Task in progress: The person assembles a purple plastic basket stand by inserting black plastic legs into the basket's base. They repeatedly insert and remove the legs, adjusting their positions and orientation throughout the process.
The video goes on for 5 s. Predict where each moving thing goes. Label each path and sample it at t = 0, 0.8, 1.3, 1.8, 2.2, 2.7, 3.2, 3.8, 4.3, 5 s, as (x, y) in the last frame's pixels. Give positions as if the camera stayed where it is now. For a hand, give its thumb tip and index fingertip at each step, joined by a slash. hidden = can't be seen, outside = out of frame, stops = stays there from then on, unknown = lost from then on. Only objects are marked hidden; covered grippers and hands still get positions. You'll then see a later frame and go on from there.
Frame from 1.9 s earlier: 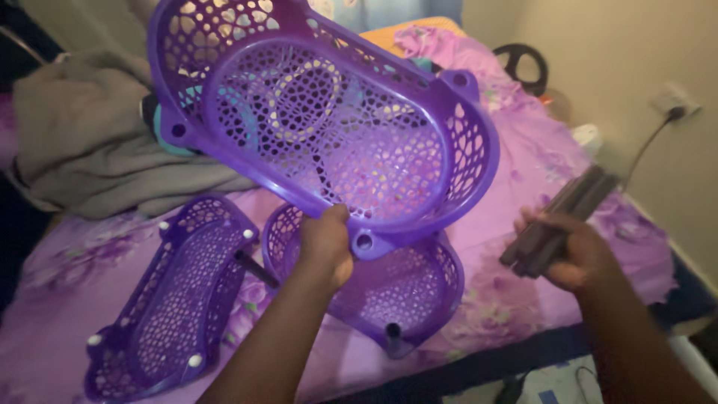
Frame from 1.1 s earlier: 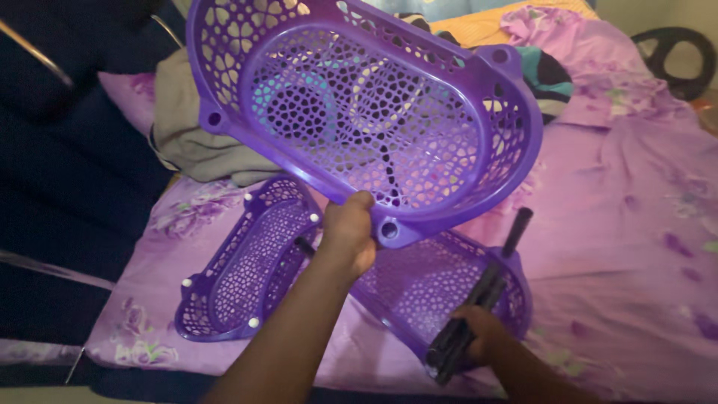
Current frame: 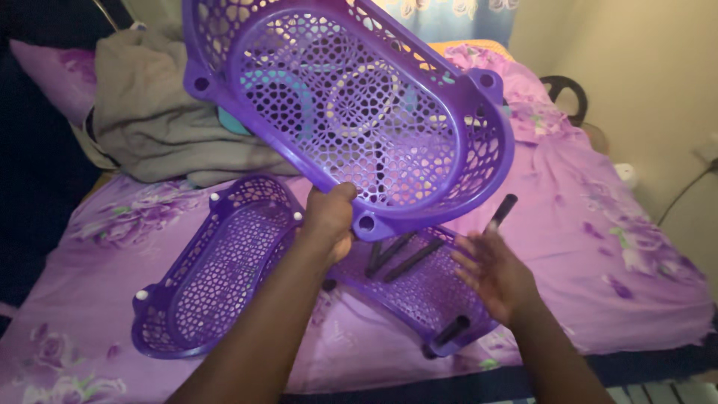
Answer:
purple perforated basket: (346, 112) (137, 129) (160, 222) (207, 259) (216, 261) (198, 259) stops
purple basket with wheels: (409, 286) (409, 286) (409, 286) (409, 286) (409, 286) (409, 286) (409, 286) (409, 286) (400, 257) (404, 257)
black plastic leg: (451, 331) (451, 331) (451, 331) (451, 331) (451, 331) (451, 331) (451, 331) (451, 331) (440, 316) (440, 295)
left hand: (355, 190)/(355, 181) (209, 192)/(224, 188) (194, 265)/(205, 266) (206, 305)/(218, 306) (204, 320)/(200, 330) (178, 301)/(139, 303) (258, 244)/(249, 228) (405, 304)/(400, 285) (429, 319)/(422, 308) (415, 323)/(402, 311)
right hand: (497, 233)/(470, 236) (351, 255)/(353, 246) (313, 262)/(320, 254) (223, 293)/(234, 279) (213, 314)/(223, 303) (237, 290)/(244, 282) (267, 261)/(271, 260) (414, 283)/(420, 278) (425, 294)/(427, 295) (420, 271)/(429, 288)

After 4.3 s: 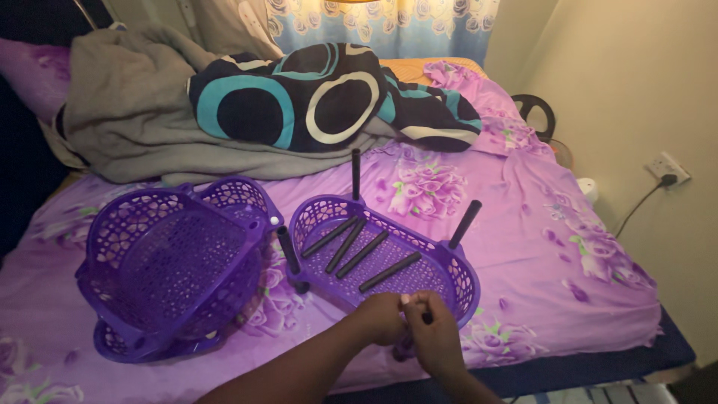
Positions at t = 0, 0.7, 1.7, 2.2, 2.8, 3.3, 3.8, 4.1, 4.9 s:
purple basket with wheels: (381, 264) (387, 265) (377, 261) (377, 260) (374, 271) (386, 274) (404, 270) (393, 270) (402, 267)
black plastic leg: (420, 325) (422, 306) (404, 289) (431, 276) (382, 281) (357, 365) (399, 363) (398, 338) hidden
black plastic leg: (288, 250) (288, 250) (288, 250) (288, 250) (288, 250) (287, 258) (325, 297) (341, 306) (343, 298)
left hand: (409, 328)/(403, 317) (395, 331)/(382, 319) (367, 300)/(380, 305) (377, 299)/(387, 305) (301, 288)/(283, 284) (292, 251)/(287, 243) (336, 292)/(329, 285) (337, 308)/(336, 292) (313, 307)/(314, 281)
right hand: (406, 304)/(408, 305) (402, 281)/(410, 298) (380, 263)/(389, 274) (415, 233)/(420, 248) (370, 231)/(376, 245) (367, 309)/(364, 320) (406, 315)/(409, 317) (371, 288)/(375, 291) (335, 302)/(334, 298)

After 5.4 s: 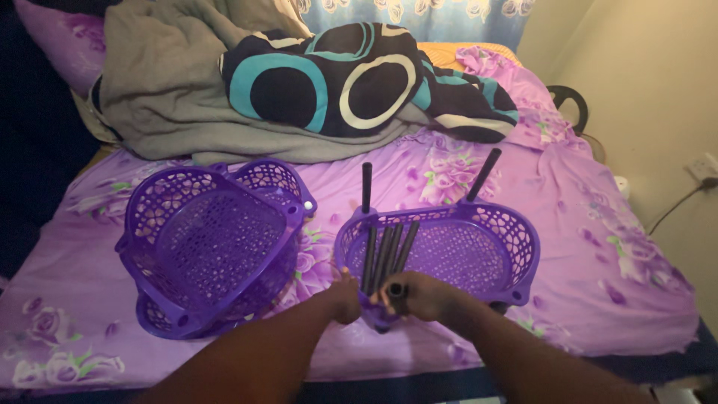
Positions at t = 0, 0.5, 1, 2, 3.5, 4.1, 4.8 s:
black plastic leg: hidden hidden (437, 334) (391, 284) (407, 266) (415, 262) (392, 230)
black plastic leg: (394, 294) (394, 284) (390, 283) (392, 245) (418, 229) (428, 226) (412, 201)
left hand: (354, 306)/(349, 277) (357, 306)/(356, 289) (359, 305)/(353, 272) (410, 266)/(412, 264) (423, 249)/(421, 252) (430, 244)/(428, 250) (408, 219)/(404, 220)
right hand: (385, 304)/(377, 303) (383, 291)/(382, 284) (381, 299)/(376, 292) (381, 218)/(399, 211) (553, 124)/(542, 127) unknown

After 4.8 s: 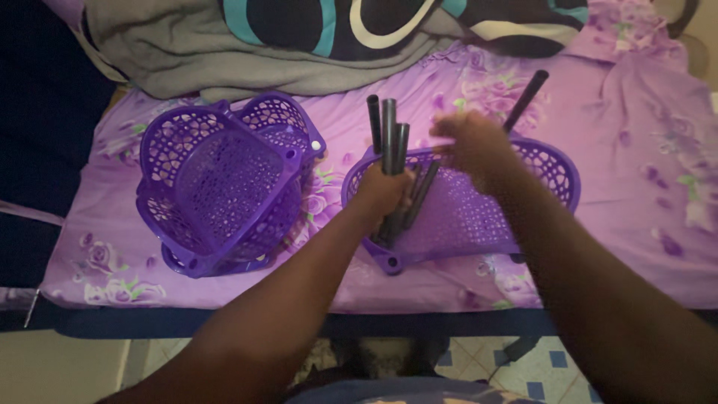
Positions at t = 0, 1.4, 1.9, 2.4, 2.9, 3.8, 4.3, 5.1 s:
purple basket with wheels: (462, 202) (464, 214) (467, 211) (468, 211) (470, 214) (470, 218) (530, 203) (530, 203)
black plastic leg: (396, 182) (372, 197) (361, 181) (423, 193) (388, 191) (355, 215) (378, 182) (221, 179)
black plastic leg: (388, 163) (386, 197) (373, 180) (431, 187) (398, 185) (361, 199) (365, 173) (197, 167)
black plastic leg: (375, 123) (377, 145) (437, 135) (439, 189) (407, 181) (370, 196) (325, 187) (203, 164)
black plastic leg: (525, 101) (525, 101) (525, 101) (525, 101) (512, 113) (533, 86) (407, 177) (224, 154)
left hand: (415, 170)/(412, 170) (360, 213)/(356, 212) (366, 204)/(351, 195) (443, 209)/(435, 193) (404, 200)/(389, 195) (375, 220)/(357, 215) (397, 184)/(394, 182) (238, 162)/(241, 164)
right hand: (444, 119)/(434, 123) (376, 156)/(376, 153) (424, 126)/(431, 136) (497, 121)/(494, 140) (507, 117)/(525, 106) (521, 84)/(526, 84) (405, 137)/(411, 153) (276, 183)/(283, 212)

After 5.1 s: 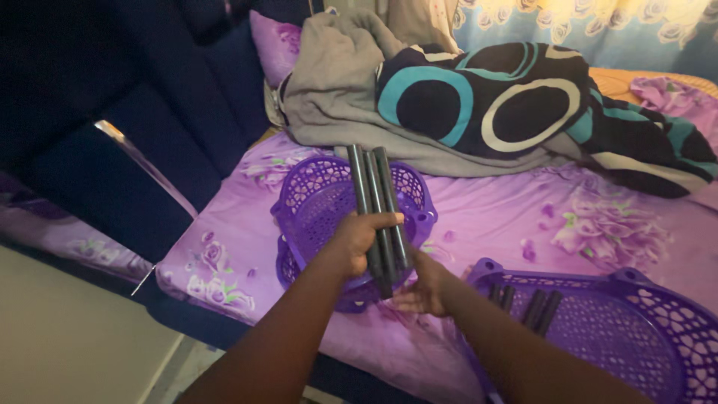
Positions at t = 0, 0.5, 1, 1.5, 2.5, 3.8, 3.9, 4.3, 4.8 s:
purple perforated basket: (342, 224) (366, 217) (543, 288) (592, 327) (643, 333) (671, 346) (671, 341) (634, 333) (631, 336)
black plastic leg: (379, 227) (380, 226) (533, 264) (623, 326) (676, 360) outside outside (623, 376) (614, 368)
black plastic leg: (365, 211) (362, 210) (517, 244) (606, 303) (663, 341) outside outside (647, 395) (637, 384)
black plastic leg: (386, 213) (388, 211) (550, 251) (637, 313) (691, 358) hidden hidden hidden hidden
black plastic leg: (393, 208) (396, 207) (572, 253) (671, 319) outside outside outside outside outside
left hand: (401, 217)/(398, 219) (404, 213)/(404, 216) (569, 258)/(564, 260) (665, 326)/(644, 315) outside/(699, 358) outside outside outside/(592, 381) (601, 403)/(578, 379)
right hand: (408, 241)/(398, 268) (444, 283)/(435, 283) (640, 394)/(627, 391) outside outside outside outside outside outside

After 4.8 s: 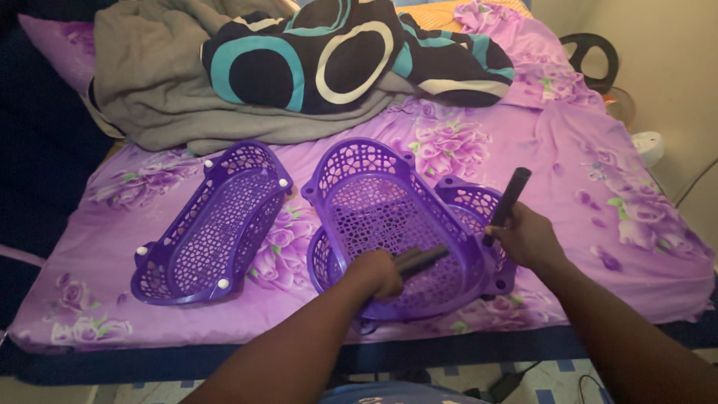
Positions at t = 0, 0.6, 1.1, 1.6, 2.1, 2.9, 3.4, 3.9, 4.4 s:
purple perforated basket: (395, 229) (396, 228) (396, 228) (397, 228) (397, 228) (405, 226) (420, 225) stops
black plastic leg: (402, 258) (400, 252) (396, 252) (374, 255) (385, 248) (338, 247) (382, 271) (388, 272) (387, 273)
black plastic leg: (417, 263) (416, 256) (412, 255) (384, 247) (378, 223) (348, 236) (375, 240) stops
black plastic leg: hidden hidden hidden (391, 250) (406, 237) (408, 236) (467, 241) (467, 257) (461, 262)
black plastic leg: (506, 206) (507, 204) (504, 206) (504, 204) (524, 170) stops
left hand: (393, 289)/(384, 278) (396, 286)/(388, 269) (393, 287)/(384, 271) (403, 265)/(393, 258) (414, 232)/(408, 234) (366, 245)/(353, 249) (402, 243)/(395, 253) (407, 244)/(400, 254) (406, 246)/(401, 255)
right hand: (488, 230)/(496, 216) (486, 228)/(492, 225) (480, 230)/(483, 231) (484, 238)/(497, 252) (409, 251)/(409, 245) (399, 254)/(398, 242) (456, 263)/(455, 245) (458, 279)/(457, 261) (455, 287)/(450, 264)

